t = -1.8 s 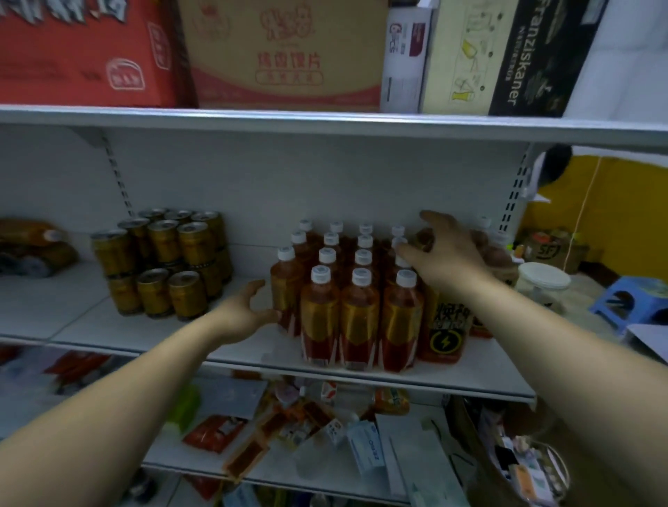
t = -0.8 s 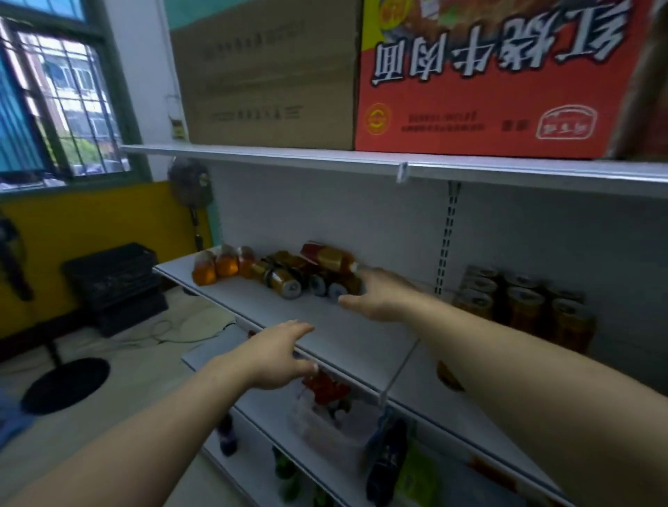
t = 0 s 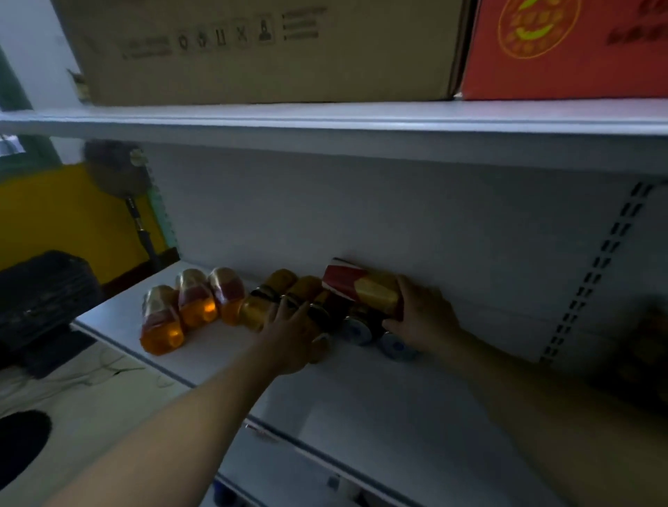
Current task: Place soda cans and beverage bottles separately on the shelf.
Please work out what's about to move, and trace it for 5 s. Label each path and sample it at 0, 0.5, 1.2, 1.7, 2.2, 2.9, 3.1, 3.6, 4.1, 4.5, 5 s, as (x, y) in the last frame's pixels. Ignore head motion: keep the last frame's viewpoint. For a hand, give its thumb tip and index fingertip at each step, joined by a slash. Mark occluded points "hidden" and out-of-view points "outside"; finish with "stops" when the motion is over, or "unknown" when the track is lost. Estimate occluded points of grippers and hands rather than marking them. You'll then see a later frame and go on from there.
amber drink bottle with white cap: (365, 286) (360, 292) (369, 364) (387, 370) (635, 506) hidden hidden outside outside outside hidden
gold soda can: (313, 342) (306, 347) (307, 337) (300, 344) (455, 419) outside outside outside outside outside outside
left hand: (326, 339)/(311, 303) (293, 356)/(311, 319) (306, 364)/(304, 322) (308, 362)/(303, 314) (470, 438)/(471, 379) unknown
right hand: (381, 320)/(400, 272) (374, 289)/(385, 274) (364, 318)/(392, 289) (362, 360)/(411, 331) (602, 453)/outside unknown

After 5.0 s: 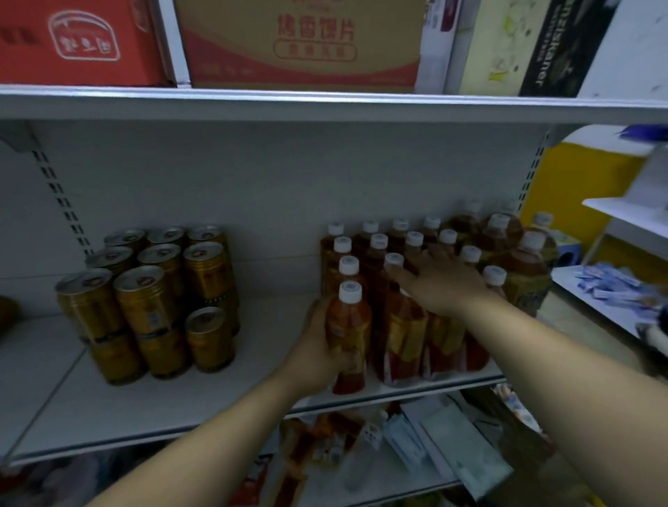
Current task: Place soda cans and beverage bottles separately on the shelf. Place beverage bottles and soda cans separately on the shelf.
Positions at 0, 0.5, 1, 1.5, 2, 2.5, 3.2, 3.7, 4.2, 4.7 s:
amber drink bottle with white cap: outside outside outside outside outside outside outside outside outside (56, 348)
gold soda can: outside outside outside outside outside outside outside outside (111, 455) (186, 324)
left hand: (364, 354)/(349, 294) (378, 349)/(358, 292) (280, 323)/(268, 275) outside outside outside outside outside outside (65, 389)/(49, 324)
right hand: (388, 263)/(403, 252) (388, 265)/(406, 260) (308, 241)/(334, 228) outside outside outside outside outside (45, 456)/(132, 406) (152, 328)/(198, 291)

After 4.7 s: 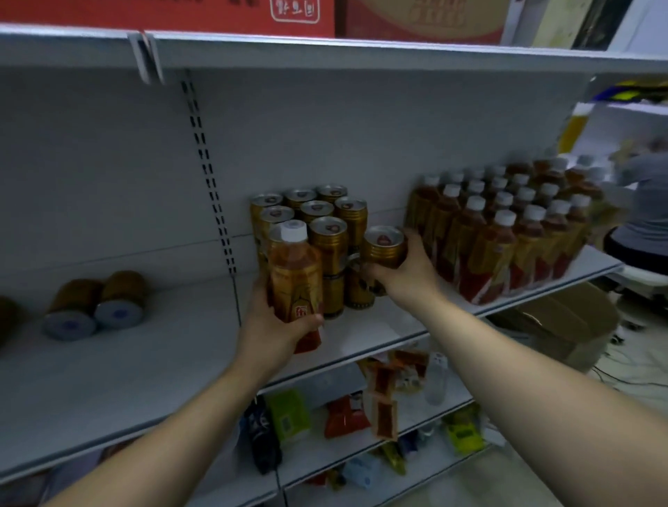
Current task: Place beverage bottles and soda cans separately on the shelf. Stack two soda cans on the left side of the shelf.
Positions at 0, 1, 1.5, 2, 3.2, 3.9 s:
amber drink bottle with white cap: (296, 287) (407, 274) (445, 258) (423, 236) (399, 217) (399, 217)
gold soda can: (382, 259) (364, 238) stops
left hand: (323, 315)/(286, 268) (431, 296)/(384, 257) (467, 280)/(430, 249) (443, 256)/(410, 229) (436, 247)/(402, 217) (114, 422)/(58, 365)
right hand: (362, 264)/(392, 230) (442, 210)/(442, 198) (478, 200)/(462, 190) (473, 203)/(464, 189) (478, 198)/(464, 197) (135, 280)/(159, 236)

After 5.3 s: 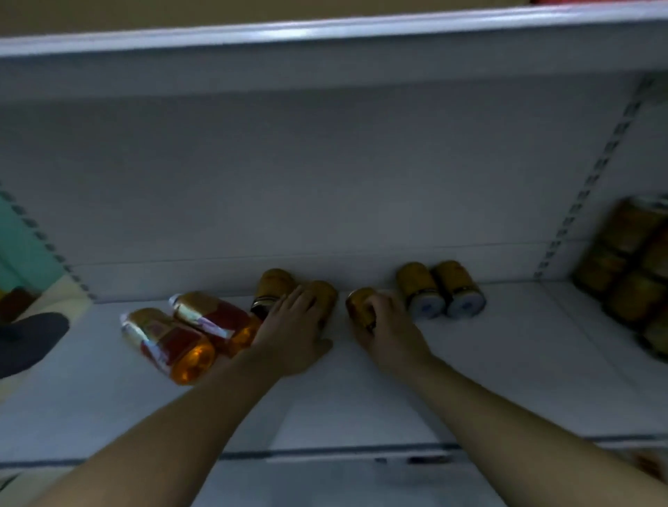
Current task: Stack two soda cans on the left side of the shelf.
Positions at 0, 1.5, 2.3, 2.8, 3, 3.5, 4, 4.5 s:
gold soda can: (318, 301) outside outside outside outside outside outside outside
gold soda can: (363, 308) outside outside outside outside outside outside outside
left hand: (332, 336)/(325, 295) outside outside outside outside outside outside/(640, 311) (520, 357)/(459, 312)
right hand: (353, 325)/(366, 304) outside outside outside outside outside outside (561, 291)/(542, 252)

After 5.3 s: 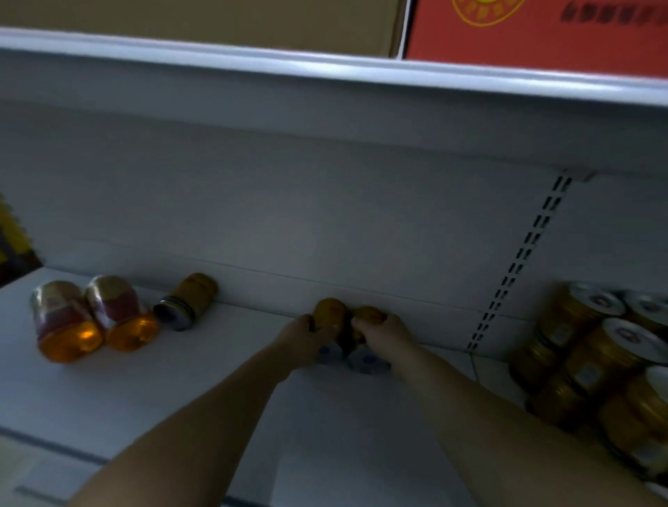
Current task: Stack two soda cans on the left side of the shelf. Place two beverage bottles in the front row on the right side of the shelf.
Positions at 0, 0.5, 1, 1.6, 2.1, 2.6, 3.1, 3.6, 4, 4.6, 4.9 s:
gold soda can: (330, 326) (372, 332) outside outside outside outside stops
gold soda can: (367, 335) (449, 364) outside outside outside outside stops
amber drink bottle with white cap: (65, 321) (65, 321) (65, 321) (65, 321) (65, 321) (65, 321) (65, 321) (65, 321) (65, 321) (54, 319) (26, 334)
amber drink bottle with white cap: (121, 312) (121, 312) (121, 312) (121, 312) (121, 312) (121, 312) (121, 312) (121, 312) (121, 312) (121, 314) (115, 340)
left hand: (336, 325)/(322, 325) (371, 349)/(349, 300) outside/(648, 466) outside outside outside/(632, 425) outside/(442, 488) outside (11, 374)/outside (53, 310)/(37, 301) (35, 329)/(32, 311)
right hand: (351, 315)/(374, 320) (425, 366)/(468, 312) outside outside outside outside (545, 467)/(524, 343) (24, 427)/(105, 373) (70, 314)/(121, 280) (82, 296)/(130, 281) (58, 345)/(128, 310)

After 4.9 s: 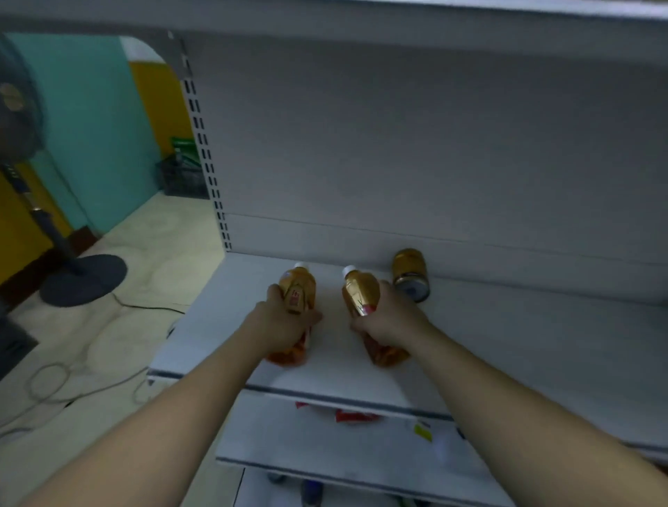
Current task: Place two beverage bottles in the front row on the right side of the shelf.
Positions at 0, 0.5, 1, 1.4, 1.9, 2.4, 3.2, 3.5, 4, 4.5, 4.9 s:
amber drink bottle with white cap: (293, 316) (501, 339) hidden hidden outside outside outside stops
amber drink bottle with white cap: (372, 316) (599, 380) hidden hidden outside outside outside outside outside outside outside
left hand: (313, 310)/(281, 295) (494, 324)/(482, 310) unknown
right hand: (347, 323)/(374, 288) (600, 400)/(624, 362) unknown

